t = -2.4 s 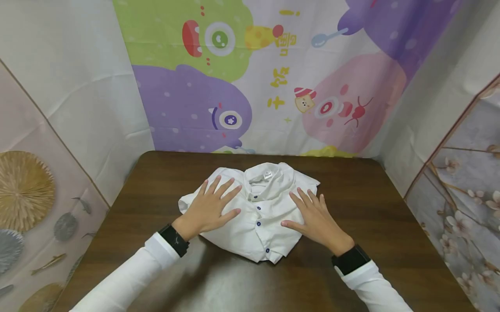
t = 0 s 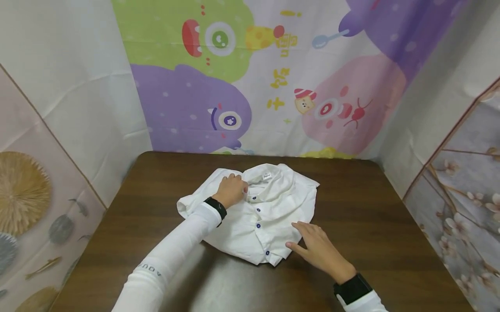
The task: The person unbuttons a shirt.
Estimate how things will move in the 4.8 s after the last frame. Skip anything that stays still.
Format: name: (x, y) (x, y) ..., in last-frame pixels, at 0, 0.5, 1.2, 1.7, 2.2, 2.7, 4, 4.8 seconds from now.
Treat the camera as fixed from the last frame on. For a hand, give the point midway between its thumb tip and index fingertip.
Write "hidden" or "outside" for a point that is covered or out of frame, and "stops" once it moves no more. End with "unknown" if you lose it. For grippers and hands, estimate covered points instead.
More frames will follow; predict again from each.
white button-up shirt: (256, 213) (256, 213) (256, 218) (258, 224) (256, 225) (253, 223) (252, 220) (252, 219)
left hand: (242, 191) (246, 186) (249, 200) (249, 217) (245, 207) (238, 191) (233, 178) (224, 174)
right hand: (285, 230) (286, 226) (282, 186) (276, 193) (279, 193) (281, 192) (277, 195) (308, 220)

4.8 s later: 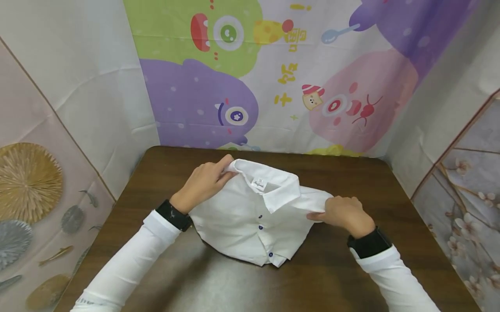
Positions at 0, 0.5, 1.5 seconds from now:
left hand: (232, 169) (227, 182) (226, 186)
right hand: (314, 217) (319, 225) (292, 184)

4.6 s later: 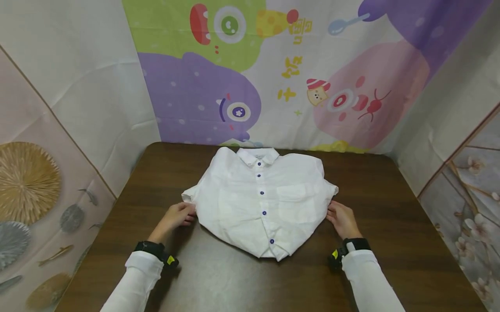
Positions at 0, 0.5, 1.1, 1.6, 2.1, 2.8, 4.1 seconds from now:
left hand: (195, 205) (199, 201) (191, 182) (190, 193) (202, 198) (186, 182) (207, 206)
right hand: (325, 200) (316, 196) (328, 189) (329, 208) (324, 215) (331, 192) (314, 214)

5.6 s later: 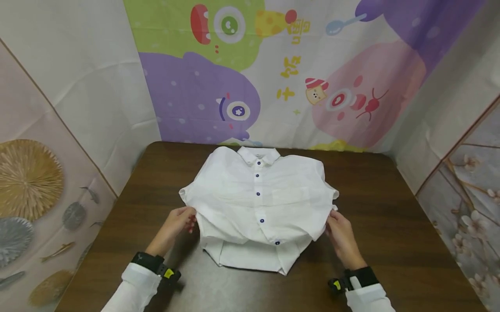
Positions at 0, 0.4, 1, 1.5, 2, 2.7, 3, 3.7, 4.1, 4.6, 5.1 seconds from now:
white button-up shirt: (259, 207) (258, 210) (258, 222) (259, 220) (262, 215) (262, 215) (262, 216) (262, 216) (262, 217) stops
left hand: (197, 212) (180, 234) (187, 232) (201, 214) (207, 211) (230, 247) (224, 239) (210, 245) (199, 251) (203, 264) (228, 268)
right hand: (318, 209) (337, 221) (333, 238) (293, 233) (301, 226) (292, 248) (289, 240) (297, 227) (293, 237) (276, 275) (272, 281)

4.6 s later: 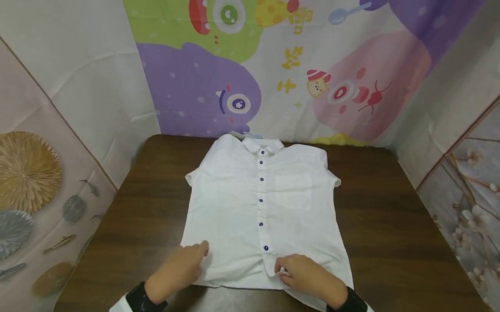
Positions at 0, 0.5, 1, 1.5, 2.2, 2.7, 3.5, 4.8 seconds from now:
left hand: (203, 257) (228, 262) (233, 241) (232, 266) (227, 277) (237, 260) (249, 250) (257, 252)
right hand: (275, 269) (272, 274) (272, 254) (263, 283) (260, 290) (262, 260) (258, 256) (265, 256)

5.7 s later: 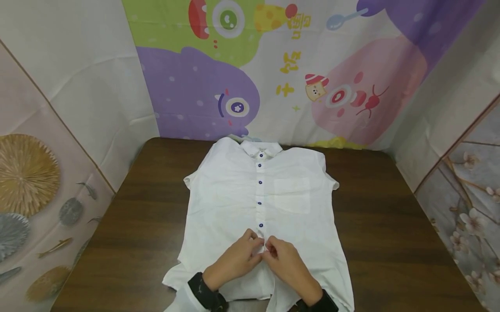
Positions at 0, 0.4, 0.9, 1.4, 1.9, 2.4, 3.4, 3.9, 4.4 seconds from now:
left hand: (262, 244) (262, 244) (264, 244) (262, 244) (262, 245) (263, 244) (260, 244) (250, 248) (241, 254)
right hand: (264, 248) (262, 242) (263, 243) (263, 243) (264, 241) (265, 237) (271, 240) (282, 247) (296, 253)

